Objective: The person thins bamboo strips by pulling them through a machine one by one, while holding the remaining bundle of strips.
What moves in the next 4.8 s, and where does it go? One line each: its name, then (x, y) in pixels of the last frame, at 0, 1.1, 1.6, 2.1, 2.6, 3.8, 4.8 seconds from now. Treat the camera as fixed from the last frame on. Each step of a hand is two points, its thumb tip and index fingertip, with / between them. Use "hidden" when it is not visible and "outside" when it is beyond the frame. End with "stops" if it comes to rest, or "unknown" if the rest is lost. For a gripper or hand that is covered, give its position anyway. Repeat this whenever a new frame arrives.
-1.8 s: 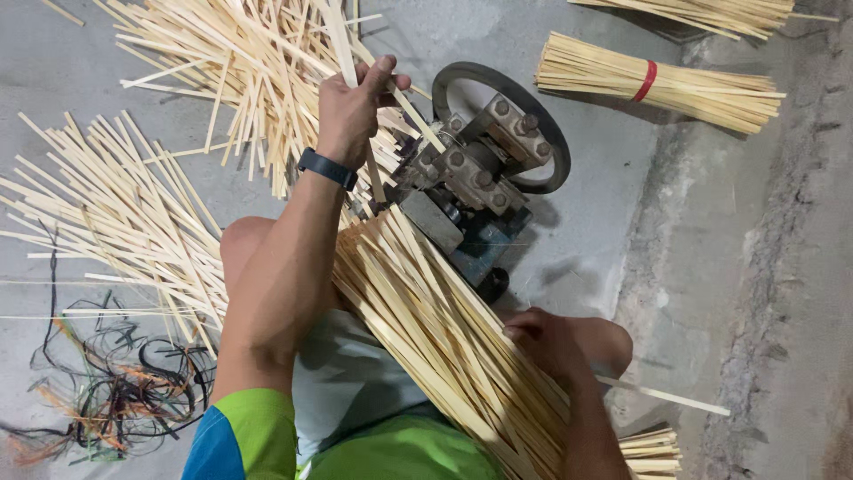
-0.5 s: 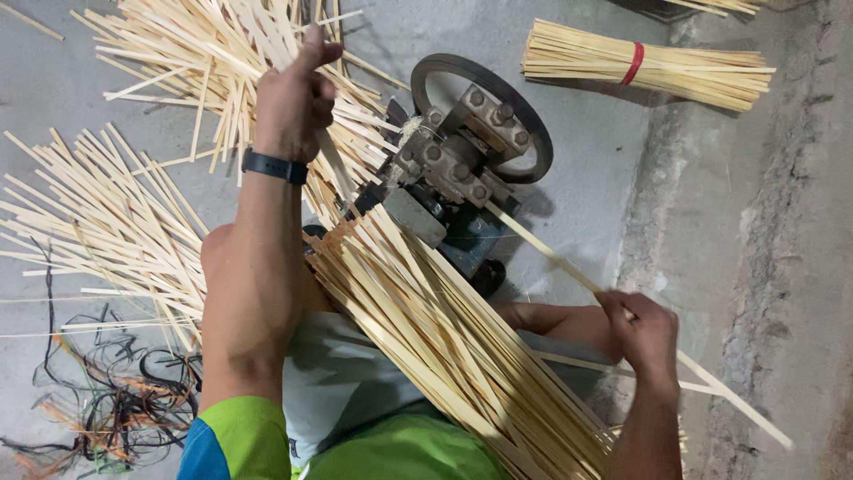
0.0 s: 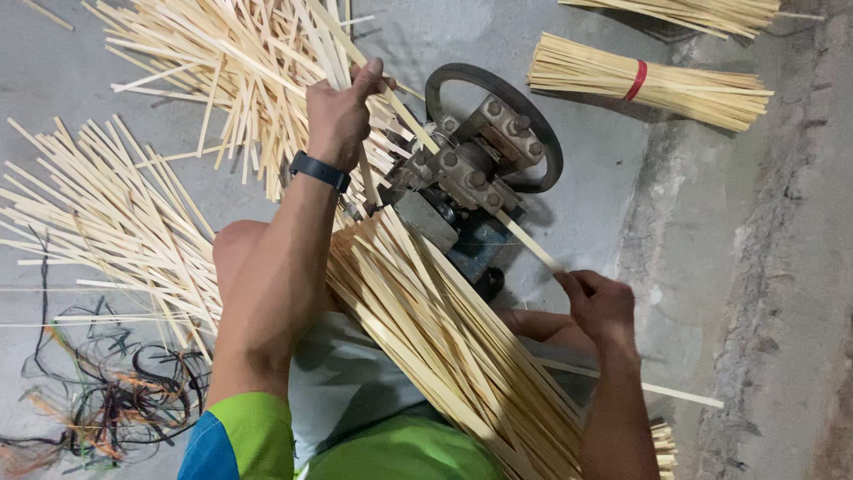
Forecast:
bunch of thin bamboo strips: (333, 67) (239, 41) (334, 28) (284, 37) (305, 50) (344, 63) (277, 32)
bamboo strip: hidden (632, 320) (416, 127) hidden hidden hidden hidden
bamboo strip: hidden hidden hidden hidden hidden (557, 259) (321, 72)
left hand: (376, 63)/(378, 79) (279, 33)/(279, 35) (329, 41)/(372, 67) (306, 26)/(337, 31) (328, 30)/(345, 45) (396, 71)/(389, 80) (299, 15)/(346, 26)
right hand: (556, 279)/(564, 281) (579, 279)/(583, 279) (555, 275)/(557, 275) (504, 340)/(509, 339) (601, 329)/(598, 326) (568, 271)/(573, 266) (540, 316)/(538, 297)

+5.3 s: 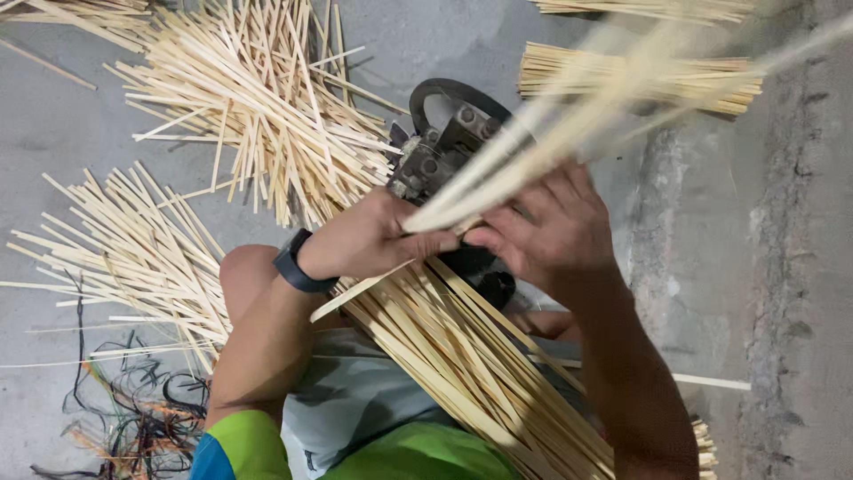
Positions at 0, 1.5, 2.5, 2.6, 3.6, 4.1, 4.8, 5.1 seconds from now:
bunch of thin bamboo strips: (533, 140) (307, 76) (319, 95) (315, 92) (207, 95) (316, 89) (225, 84) (222, 80)
bamboo strip: hidden (538, 328) (513, 229) (454, 185) hidden hidden hidden hidden
bamboo strip: hidden hidden hidden hidden (642, 319) (415, 155) hidden hidden
bamboo strip: hidden hidden hidden hidden hidden hidden (569, 337) (630, 317)
left hand: (441, 246)/(446, 234) (339, 76)/(362, 88) (365, 94)/(366, 110) (364, 91)/(366, 111) (273, 79)/(247, 82) (371, 100)/(372, 111) (235, 62)/(268, 52) (247, 60)/(270, 88)
right hand: (480, 239)/(491, 193) (506, 318)/(512, 314) (540, 252)/(545, 241) (539, 254)/(544, 244) (601, 291)/(606, 292) (552, 259)/(556, 257) (550, 328)/(550, 321) (616, 306)/(616, 302)

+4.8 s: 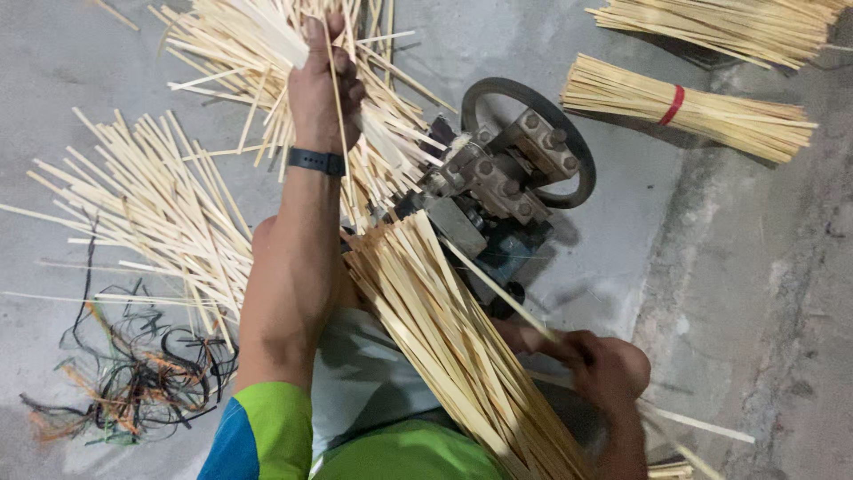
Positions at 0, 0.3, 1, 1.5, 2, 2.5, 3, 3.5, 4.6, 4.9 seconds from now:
bunch of thin bamboo strips: (291, 47) (282, 42) (377, 61) (298, 42) (380, 61) (391, 112) (281, 121) (306, 52) (390, 59) (338, 44)
bamboo strip: (584, 360) (653, 352) (462, 145) (351, 53) (446, 125) (489, 224) (457, 232) (722, 367) (413, 85) hidden
left hand: (306, 26)/(339, 21) (311, 25)/(327, 57) (425, 76)/(429, 94) (333, 23)/(345, 26) (425, 109)/(429, 116) (367, 240)/(383, 231) (347, 274)/(356, 249) (315, 77)/(383, 104) (428, 68)/(440, 81) (362, 28)/(389, 46)
right hand: (566, 348)/(566, 341) (639, 338)/(640, 333) (573, 274)/(582, 278) (521, 353)/(523, 348) (562, 285)/(578, 262) (719, 244)/(729, 247) (688, 297)/(719, 282) (693, 336)/(687, 334) (522, 352)/(522, 354) (529, 363)/(530, 362)

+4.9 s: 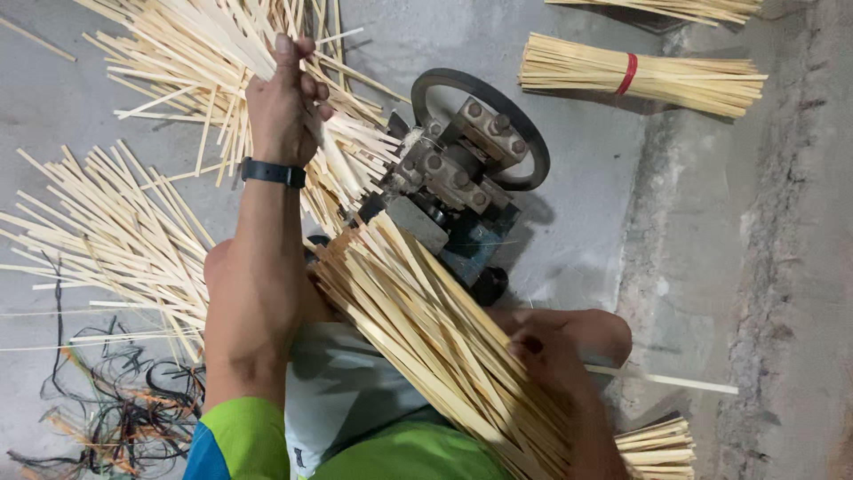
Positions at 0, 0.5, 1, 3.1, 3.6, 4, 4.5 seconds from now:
bunch of thin bamboo strips: (260, 56) (276, 61) (305, 72) outside hidden hidden hidden
bamboo strip: hidden (597, 344) (578, 277) hidden hidden hidden hidden
bamboo strip: hidden hidden hidden (626, 305) (663, 318) (417, 157) hidden
left hand: (281, 37)/(316, 51) (306, 47)/(326, 65) (358, 81)/(355, 96) (43, 283)/(54, 275) (181, 189)/(150, 175) (392, 101)/(371, 91) (363, 75)/(356, 70)
right hand: (507, 348)/(509, 347) (579, 332)/(576, 332) (583, 282)/(587, 295) (621, 312)/(626, 303) (560, 263)/(563, 252) (530, 242)/(532, 231) (507, 320)/(510, 319)

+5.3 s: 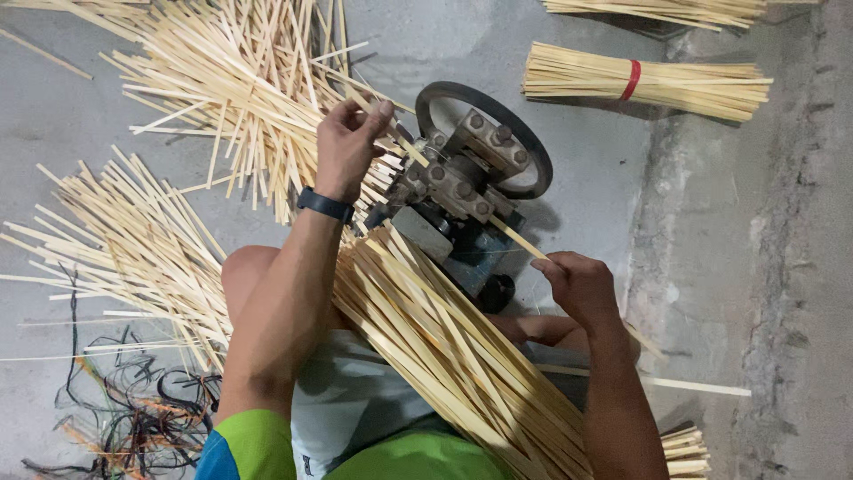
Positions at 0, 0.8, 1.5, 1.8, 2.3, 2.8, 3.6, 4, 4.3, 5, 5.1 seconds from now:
bamboo strip: hidden hidden (676, 347) (672, 318) (506, 231) (297, 88) hidden hidden hidden hidden hidden
bamboo strip: hidden hidden hidden hidden hidden hidden (596, 341) (640, 321) (514, 237) (316, 84) hidden
bamboo strip: hidden hidden hidden hidden hidden hidden hidden hidden hidden (580, 333) (602, 325)
left hand: (388, 107)/(382, 109) (389, 130)/(404, 126) (355, 93)/(356, 101) (383, 111)/(366, 111) (378, 108)/(350, 121) (309, 86)/(318, 80) (288, 76)/(263, 76) (346, 97)/(340, 89) (385, 108)/(379, 115) (322, 77)/(340, 81) (295, 72)/(315, 73)
right hand: (537, 261)/(543, 262) (547, 297)/(574, 271) (578, 281)/(596, 303) (560, 254)/(586, 279) (535, 252)/(559, 275) (500, 347)/(503, 342) (578, 334)/(582, 325) (613, 301)/(610, 297) (570, 282)/(578, 281) (575, 339)/(572, 329) (603, 328)/(600, 324)

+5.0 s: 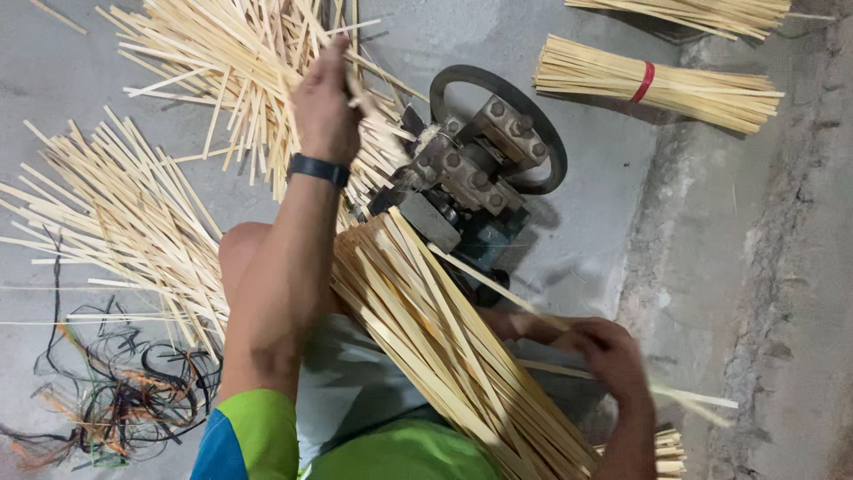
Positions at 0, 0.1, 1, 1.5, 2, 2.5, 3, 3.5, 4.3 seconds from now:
bamboo strip: (580, 333) (603, 327) (559, 261) (376, 78) (475, 155) (701, 284) (636, 315) (421, 134) (339, 71)
left hand: (341, 49)/(359, 55) (312, 41)/(332, 44) (389, 74)/(377, 74) (384, 70)/(393, 86) (456, 196)/(475, 192) (487, 217)/(496, 206) (400, 90)/(381, 79) (402, 90)/(403, 106) (342, 54)/(357, 55)
right hand: (574, 338)/(572, 329) (604, 329)/(601, 325) (570, 280)/(580, 269) (548, 285)/(554, 279) (580, 276)/(599, 234) (713, 306)/(699, 312) (598, 288)/(601, 290) (549, 291)/(554, 290) (543, 342)/(540, 335)

